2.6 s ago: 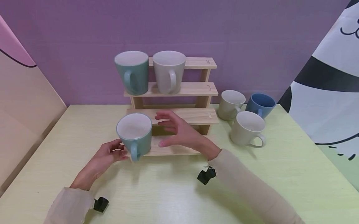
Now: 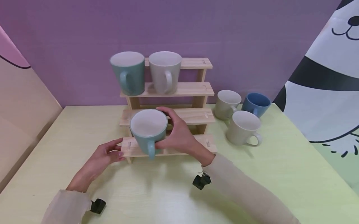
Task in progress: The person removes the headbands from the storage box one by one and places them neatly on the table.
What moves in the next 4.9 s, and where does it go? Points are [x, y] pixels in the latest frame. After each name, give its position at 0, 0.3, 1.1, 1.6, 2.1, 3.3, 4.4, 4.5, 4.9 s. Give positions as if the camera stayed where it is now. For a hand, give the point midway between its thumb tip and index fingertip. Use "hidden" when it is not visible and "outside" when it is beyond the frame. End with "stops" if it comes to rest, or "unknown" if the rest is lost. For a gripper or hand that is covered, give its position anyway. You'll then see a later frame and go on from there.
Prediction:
teal mug with white interior: [149, 131] [159, 130] [187, 131] [207, 134] [226, 138] [265, 150] [284, 143] [283, 140] [278, 131]
right hand: [163, 126] [173, 125] [199, 126] [218, 128] [236, 132] [274, 146] [293, 140] [291, 136] [286, 128]

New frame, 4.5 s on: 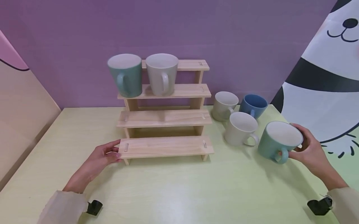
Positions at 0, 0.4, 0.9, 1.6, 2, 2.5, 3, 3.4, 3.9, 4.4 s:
teal mug with white interior: [279, 141] [275, 132] [272, 128] [270, 129] stops
right hand: [288, 137] [282, 129] [280, 124] [276, 125] [276, 126] [276, 126] [284, 124] [282, 111] [267, 101] [244, 93]

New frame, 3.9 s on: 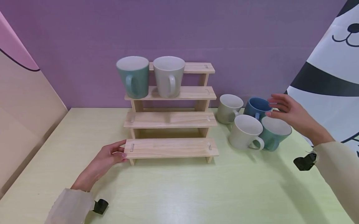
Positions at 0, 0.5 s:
right hand: [272, 104] [250, 95]

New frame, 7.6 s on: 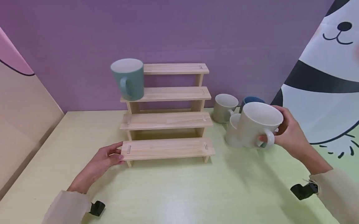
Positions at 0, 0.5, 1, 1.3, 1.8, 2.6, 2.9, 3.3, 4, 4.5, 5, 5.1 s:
large white mug: [259, 125] [261, 140] [262, 152] [260, 158] [261, 164] stops
right hand: [267, 121] [270, 136] [270, 148] [269, 154] [270, 159] [271, 159] [271, 160] [273, 158] [272, 125] [247, 110] [222, 100] [216, 98]

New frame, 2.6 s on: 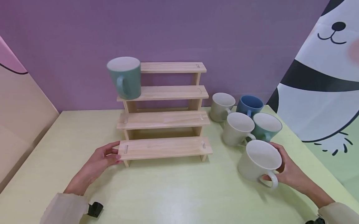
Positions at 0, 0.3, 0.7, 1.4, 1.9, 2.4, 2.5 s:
right hand: [268, 157] [267, 158] [269, 156] [268, 123] [244, 109] [219, 99] [214, 97]

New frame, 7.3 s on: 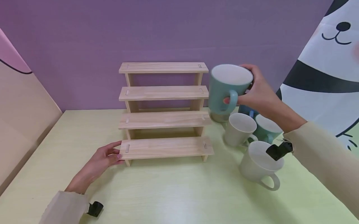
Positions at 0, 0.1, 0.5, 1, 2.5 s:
large teal mug with white interior: [228, 89] [235, 91] [259, 100] [287, 115] [299, 153]
right hand: [236, 83] [243, 85] [267, 95] [294, 109] [305, 149]

